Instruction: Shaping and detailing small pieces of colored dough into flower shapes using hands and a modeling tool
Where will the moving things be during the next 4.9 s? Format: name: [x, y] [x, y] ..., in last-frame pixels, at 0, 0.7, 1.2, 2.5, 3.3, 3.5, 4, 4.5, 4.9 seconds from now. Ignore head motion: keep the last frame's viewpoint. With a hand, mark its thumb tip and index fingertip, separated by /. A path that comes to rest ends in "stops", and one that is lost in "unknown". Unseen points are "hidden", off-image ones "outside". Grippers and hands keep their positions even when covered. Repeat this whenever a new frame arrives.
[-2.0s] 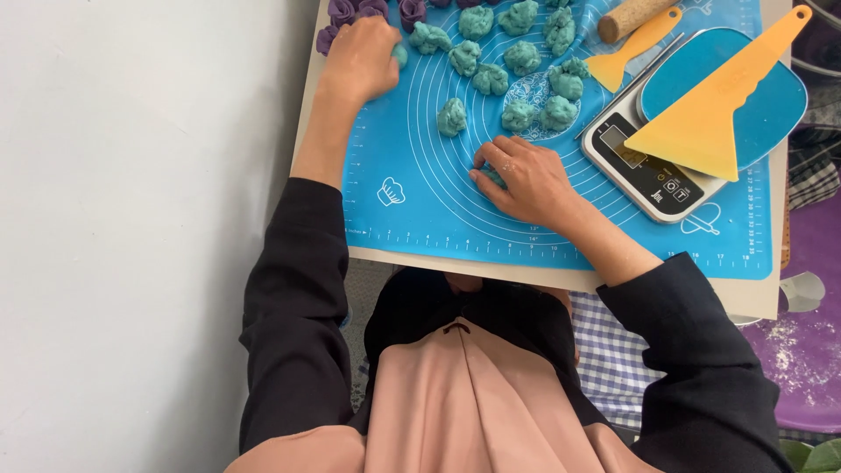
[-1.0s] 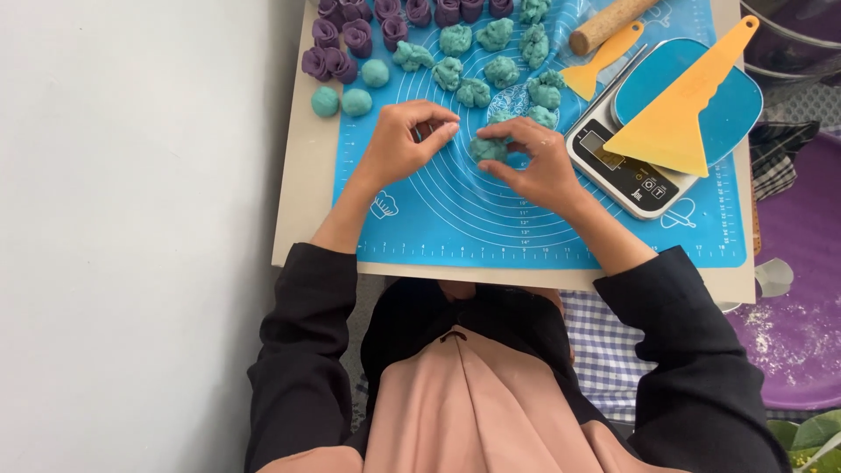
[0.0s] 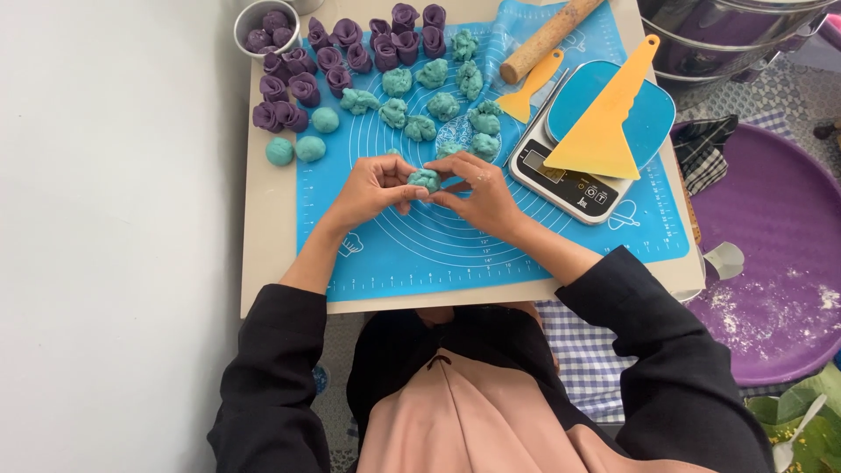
teal dough piece: [423, 180] [426, 174] [430, 172] [434, 175] [433, 178] [430, 175] [435, 177] [433, 166] [440, 172]
left hand: [425, 196]/[424, 176] [423, 181]/[421, 183] [418, 176]/[415, 162] [420, 178]/[419, 172] [430, 188]/[427, 169] [432, 190]/[431, 171] [432, 183]/[435, 182] [433, 185]/[430, 184] [434, 187]/[431, 189]
right hand: [428, 198]/[426, 167] [431, 181]/[434, 173] [435, 181]/[437, 166] [435, 182]/[441, 170] [439, 173]/[445, 172] [439, 170]/[443, 170] [437, 172]/[440, 169] [435, 176]/[436, 154] [436, 179]/[439, 174]

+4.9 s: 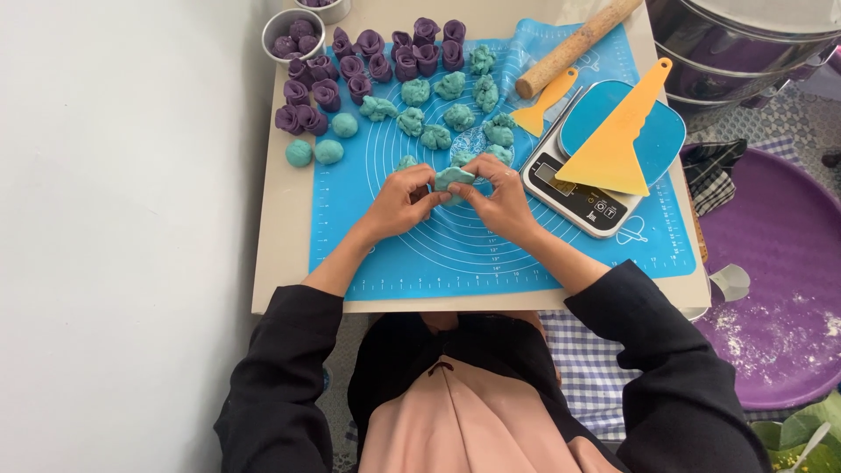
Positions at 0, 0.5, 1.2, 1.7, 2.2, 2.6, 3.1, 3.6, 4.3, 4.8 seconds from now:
teal dough piece: [453, 179] [438, 160] [442, 171] [440, 174] [444, 169] [440, 180] stops
left hand: [447, 193]/[444, 195] [435, 176]/[437, 174] [440, 186]/[439, 170] [440, 184]/[440, 177] [432, 173]/[440, 149] [430, 175]/[442, 156] [432, 176]/[441, 152] [443, 191]/[444, 156] stops
right hand: [450, 185]/[452, 180] [451, 182]/[456, 172] [444, 183]/[453, 178] [439, 198]/[451, 184] [441, 193]/[458, 188] [434, 203]/[448, 185] [442, 190]/[450, 183] stops

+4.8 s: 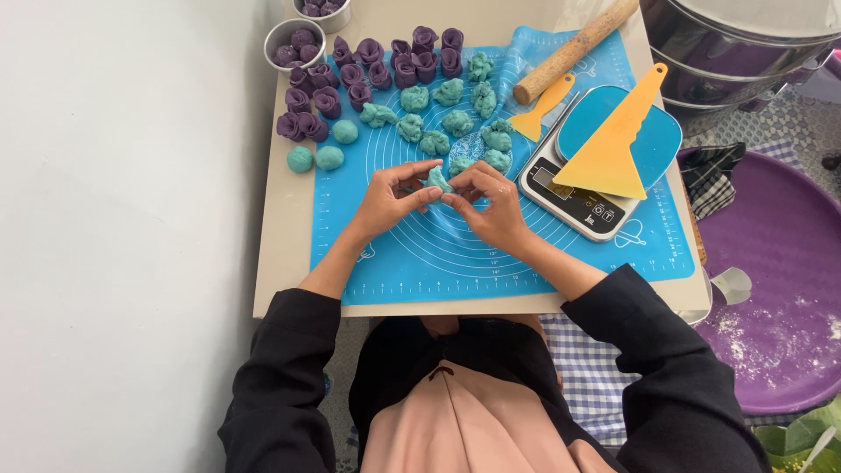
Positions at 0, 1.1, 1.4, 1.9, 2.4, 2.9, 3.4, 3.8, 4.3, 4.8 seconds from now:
teal dough piece: [438, 180] [436, 177] [440, 180] [440, 188] [436, 183] [435, 194] stops
left hand: [441, 193]/[441, 160] [437, 189]/[437, 161] [440, 191]/[440, 163] [445, 207]/[444, 171] [447, 205]/[447, 168] [446, 206]/[448, 200] [447, 205]/[440, 207] [451, 211]/[454, 198] [448, 205]/[450, 193] [448, 209]/[453, 190]
right hand: [442, 195]/[450, 188] [448, 187]/[451, 177] [450, 186]/[450, 184] [452, 189]/[453, 190] [446, 192]/[449, 185] [438, 201]/[435, 178] [439, 199]/[436, 183] [444, 194]/[445, 188] stops

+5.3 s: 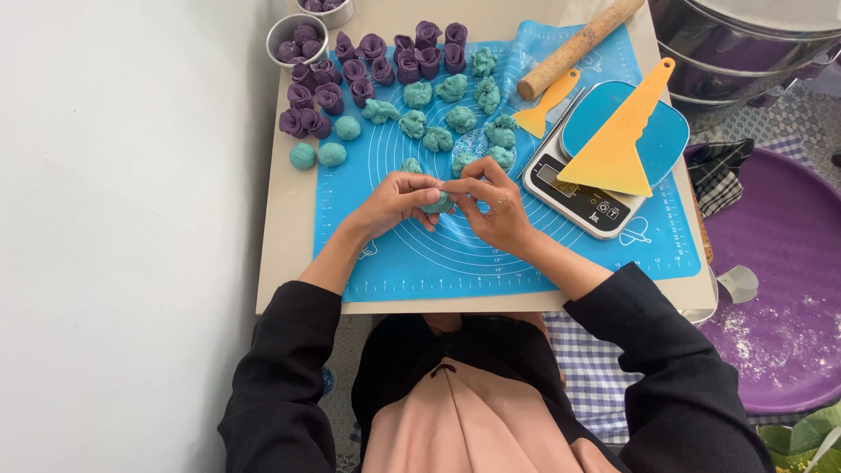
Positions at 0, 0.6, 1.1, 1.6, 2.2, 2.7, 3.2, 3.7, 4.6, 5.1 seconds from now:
teal dough piece: [439, 201] [432, 192] [414, 164] [400, 164] [371, 180] [357, 174] [371, 150] [349, 165] [357, 163] [365, 165]
left hand: [441, 195]/[453, 188] [444, 200]/[452, 181] [413, 160]/[436, 148] [415, 171]/[418, 150] [354, 128]/[380, 177] [346, 123]/[365, 174] [361, 125]/[386, 123] [331, 124]/[359, 157] [343, 122]/[369, 143] [358, 129]/[373, 149]
right hand: [454, 188]/[442, 185] [450, 195]/[436, 180] [444, 194]/[441, 164] [443, 195]/[438, 171] [442, 197]/[436, 187] [442, 197]/[439, 193] [443, 195]/[441, 195] [443, 197]/[441, 197] [445, 193]/[439, 188] outside

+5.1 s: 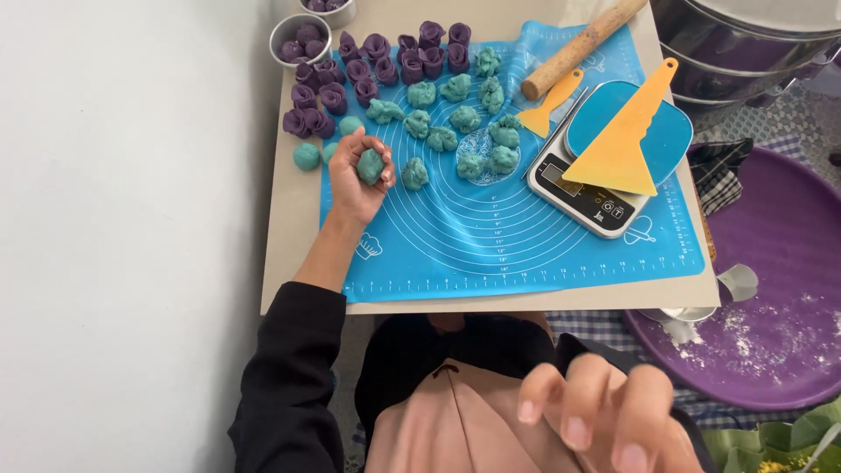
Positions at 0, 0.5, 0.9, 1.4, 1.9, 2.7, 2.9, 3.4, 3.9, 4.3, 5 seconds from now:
teal dough piece: [371, 166] [369, 172] [367, 160] [365, 144] [357, 167] hidden hidden hidden hidden hidden hidden
rough teal dough lump: [415, 173] [415, 173] [415, 173] [415, 173] [415, 173] [461, 199] stops
left hand: [363, 130]/[379, 150] [363, 131]/[376, 159] [341, 122]/[359, 175] [350, 120]/[377, 129] [346, 120]/[365, 163] [420, 256]/[408, 224] [418, 219]/[402, 184] [429, 181]/[403, 135] [415, 246]/[396, 206] [424, 166]/[405, 126] [421, 190]/[405, 149]
right hand: outside [693, 453]/outside [470, 172]/[459, 169] [445, 182]/[442, 174] [413, 196]/[407, 146] [452, 197]/[440, 189] stops

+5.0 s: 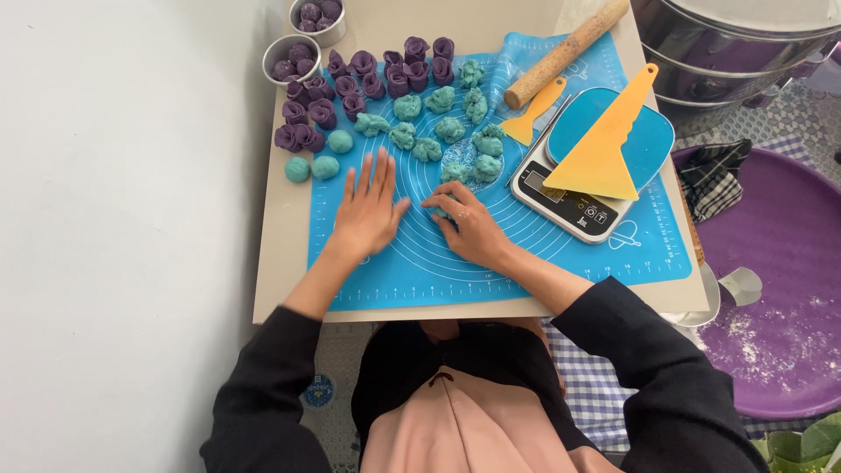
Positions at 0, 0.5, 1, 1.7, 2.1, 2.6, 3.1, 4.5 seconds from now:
rough teal dough lump: [440, 213] [439, 214] [441, 213] [441, 214] [442, 213] [462, 222] [458, 239] [462, 238]
left hand: [408, 201]/[391, 161] [417, 265]/[393, 222] [403, 194]/[381, 154] [411, 230]/[389, 190] [418, 254]/[393, 210] [399, 200]/[370, 168] [367, 306]/[403, 255] [414, 177]/[390, 136]
right hand: [436, 212]/[424, 205] [435, 212]/[425, 206] [436, 213]/[425, 205] [436, 212]/[426, 206] [436, 212]/[426, 206] [437, 204]/[453, 226] [431, 221]/[462, 248] [435, 219]/[462, 245]

